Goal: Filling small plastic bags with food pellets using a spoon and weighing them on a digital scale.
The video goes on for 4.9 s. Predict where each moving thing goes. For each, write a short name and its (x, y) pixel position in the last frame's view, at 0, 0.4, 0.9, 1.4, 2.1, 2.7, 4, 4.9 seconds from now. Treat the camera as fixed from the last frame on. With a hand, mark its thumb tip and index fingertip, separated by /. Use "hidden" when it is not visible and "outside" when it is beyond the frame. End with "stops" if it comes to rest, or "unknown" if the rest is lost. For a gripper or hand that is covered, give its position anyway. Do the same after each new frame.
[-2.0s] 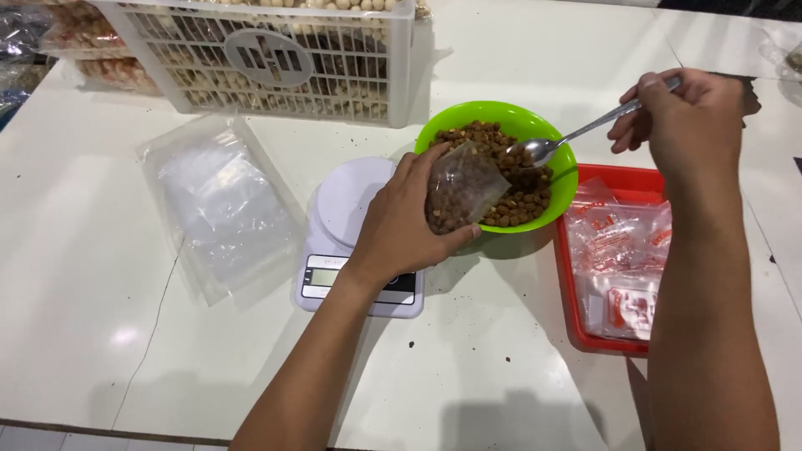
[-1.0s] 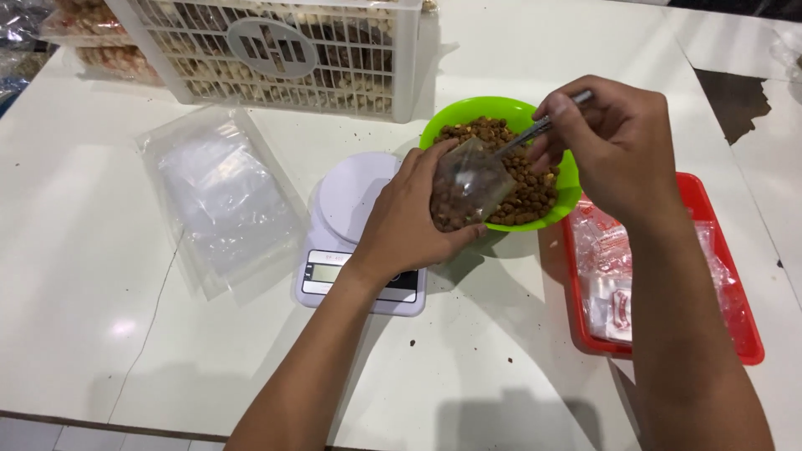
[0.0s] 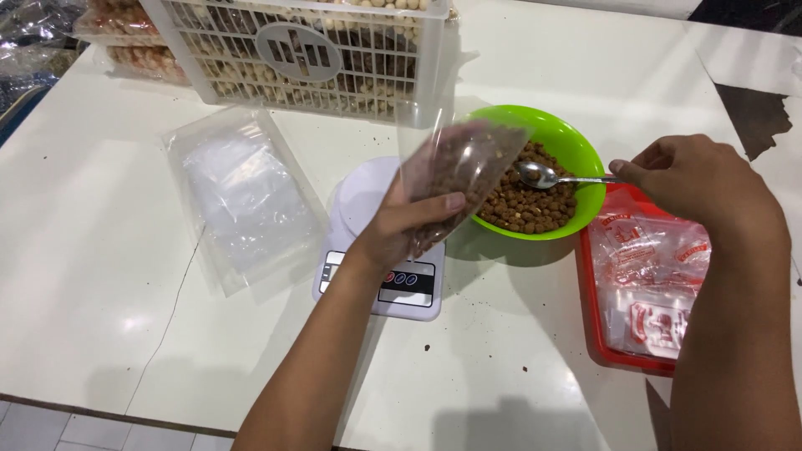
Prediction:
metal spoon: (586, 179) (593, 177) (593, 177) (593, 177) (593, 177) (595, 150) (621, 135) (624, 113)
clear plastic bag of brown pellets: (459, 182) (471, 201) (475, 214) (488, 176) (490, 178) (502, 189) (505, 202) (509, 200)
left hand: (463, 207)/(486, 128) (459, 217)/(512, 172) (458, 225)/(531, 210) (500, 218)/(506, 170) (502, 228)/(500, 179) (517, 224)/(513, 181) (513, 260)/(517, 201) (522, 257)/(518, 191)
right hand: (612, 166)/(638, 182) (516, 205)/(497, 145) (516, 206)/(517, 196) (533, 153)/(540, 153) (594, 137)/(613, 118) (612, 146)/(616, 152) (662, 86)/(638, 120) (676, 53)/(648, 84)

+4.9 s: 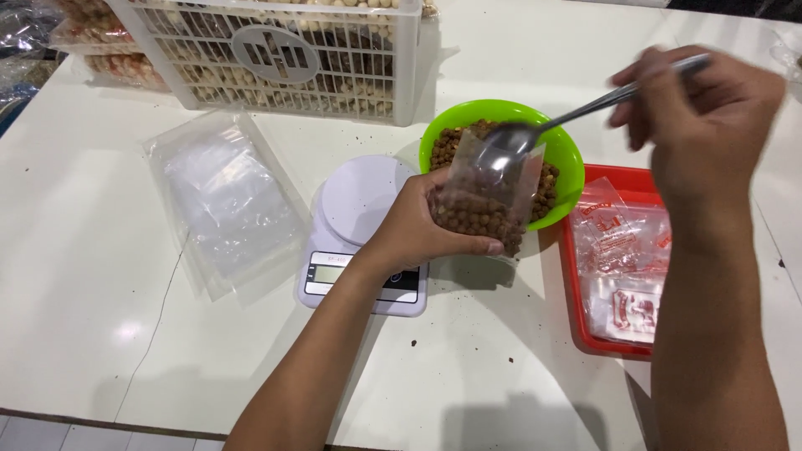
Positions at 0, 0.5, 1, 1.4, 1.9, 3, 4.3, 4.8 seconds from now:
metal spoon: (591, 106) (591, 128) (573, 142) (599, 128) (623, 102) (586, 128) (613, 107) (587, 109)
right hand: (642, 45)/(617, 76) (616, 81)/(601, 116) (589, 97)/(574, 128) (642, 77)/(620, 108) (697, 37)/(661, 75) (609, 86)/(594, 118) (665, 54)/(639, 84) (638, 44)/(611, 77)

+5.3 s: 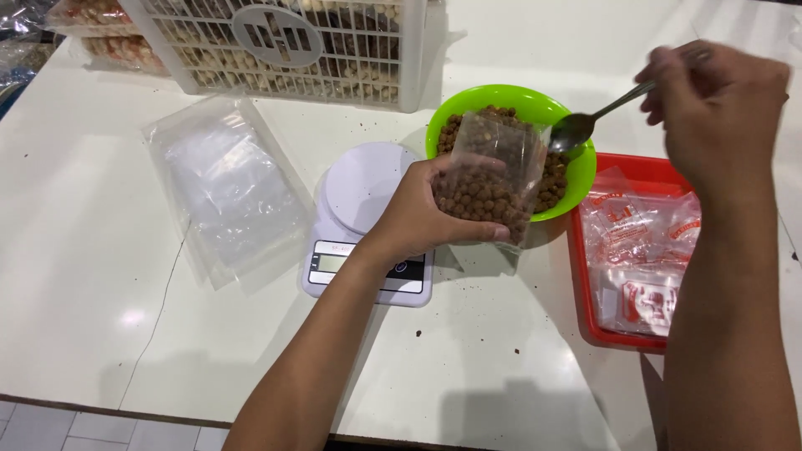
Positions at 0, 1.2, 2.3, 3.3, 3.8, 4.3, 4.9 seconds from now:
metal spoon: (625, 99) (608, 118) (633, 75) (601, 134) (604, 124) (622, 116) (657, 85)
left hand: (504, 236)/(502, 170) (501, 234)/(498, 171) (503, 240)/(503, 175) (504, 236)/(500, 170) (503, 236)/(500, 172) (504, 239)/(501, 174) (507, 252)/(508, 182)
right hand: (656, 48)/(640, 77) (644, 65)/(623, 98) (717, 10)/(700, 42) (618, 83)/(605, 122) (634, 77)/(615, 108) (666, 65)/(638, 99) (726, 25)/(706, 65)

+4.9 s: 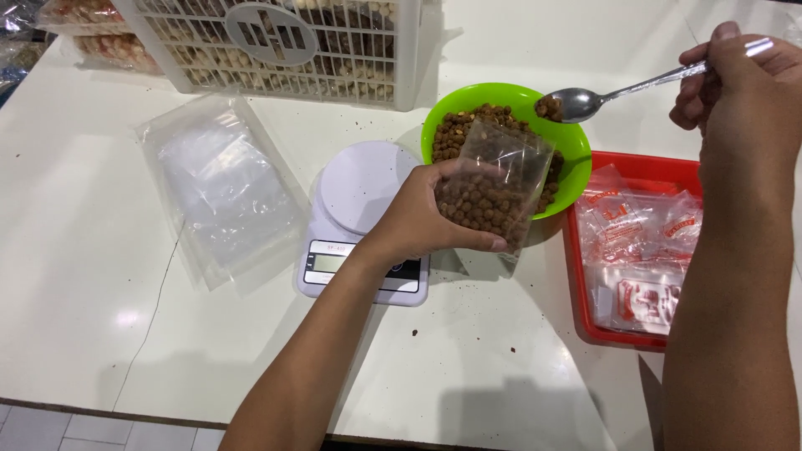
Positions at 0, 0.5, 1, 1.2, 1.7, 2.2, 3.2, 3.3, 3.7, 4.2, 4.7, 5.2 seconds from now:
metal spoon: (652, 83) (615, 93) (658, 83) (622, 105) (595, 130) (598, 137) (601, 151) (595, 158) (599, 144) (630, 146) (589, 179) (592, 191)
left hand: (503, 250)/(503, 180) (501, 248)/(492, 176) (501, 244)/(500, 175) (502, 244)/(502, 176) (501, 242)/(500, 176) (504, 245)/(503, 175) (506, 245)/(504, 177) (505, 244)/(504, 175) (507, 242)/(505, 175) (504, 244)/(506, 177) (511, 246)/(512, 177) (499, 233)/(496, 167)
right hand: (719, 22)/(700, 62) (689, 16)/(670, 53) (730, 17)/(703, 52) (639, 52)/(636, 83) (610, 78)/(600, 121) (624, 96)/(604, 125) (626, 70)/(640, 122) (622, 82)/(639, 140) (615, 65)/(609, 135) (652, 40)/(645, 125) (619, 101)/(606, 154) (640, 135)/(608, 181)

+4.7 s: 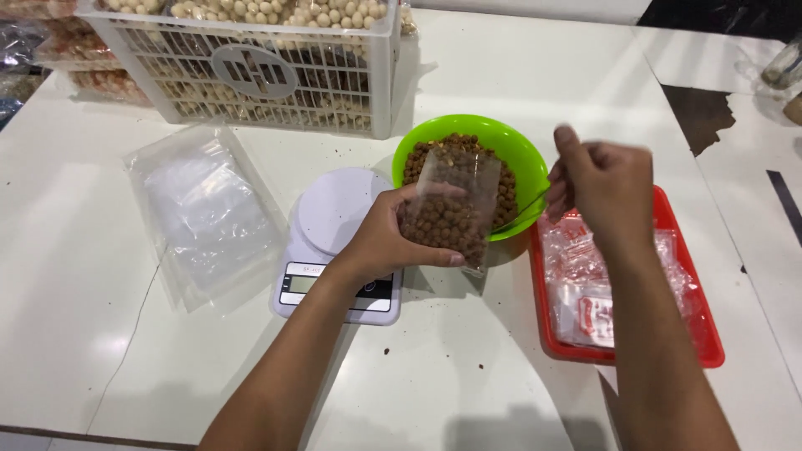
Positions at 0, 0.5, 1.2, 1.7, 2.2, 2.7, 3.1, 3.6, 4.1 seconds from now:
metal spoon: (536, 200) (539, 211) (536, 145) (574, 127) (549, 146) (551, 146) (561, 140) (575, 129) (548, 129)
clear plastic bag of brown pellets: (452, 209) (440, 204) (439, 209) (434, 211) (435, 214) (436, 222) stops
left hand: (461, 262)/(463, 200) (452, 250)/(449, 190) (459, 255)/(449, 199) (450, 252)/(439, 189) stops
right hand: (556, 131)/(550, 178) (575, 161)/(553, 202) (553, 85)/(541, 135) (597, 78)/(583, 110) (567, 99)/(551, 142) (582, 93)/(558, 136) (605, 84)/(576, 127) (628, 70)/(592, 116) (602, 60)/(569, 109)

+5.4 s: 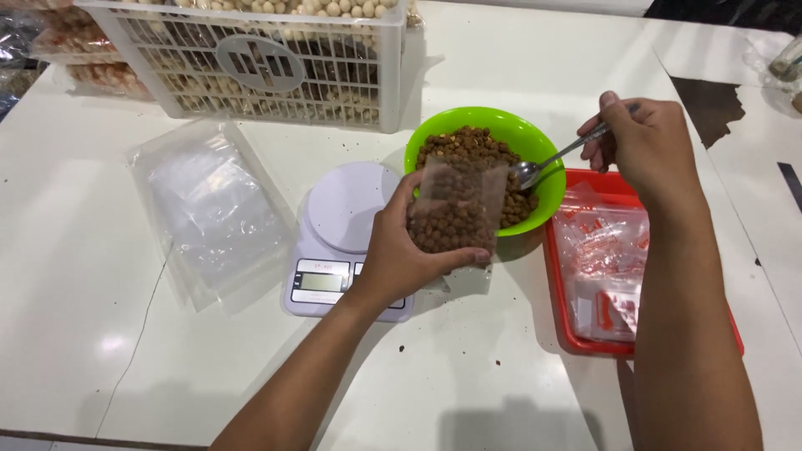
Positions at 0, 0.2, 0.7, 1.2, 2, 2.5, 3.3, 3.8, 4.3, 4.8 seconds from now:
metal spoon: (571, 147) (583, 141) (601, 120) (556, 137) (568, 145) (569, 144) (565, 147) (573, 145) (598, 120) (576, 119)
right hand: (606, 94)/(580, 134) (629, 86)/(596, 127) (667, 52)/(624, 103) (608, 68)/(575, 114) (597, 86)/(577, 133) (598, 89)/(579, 136) (591, 92)/(574, 137) (606, 87)/(583, 130) (657, 56)/(617, 103) (634, 56)/(605, 100)

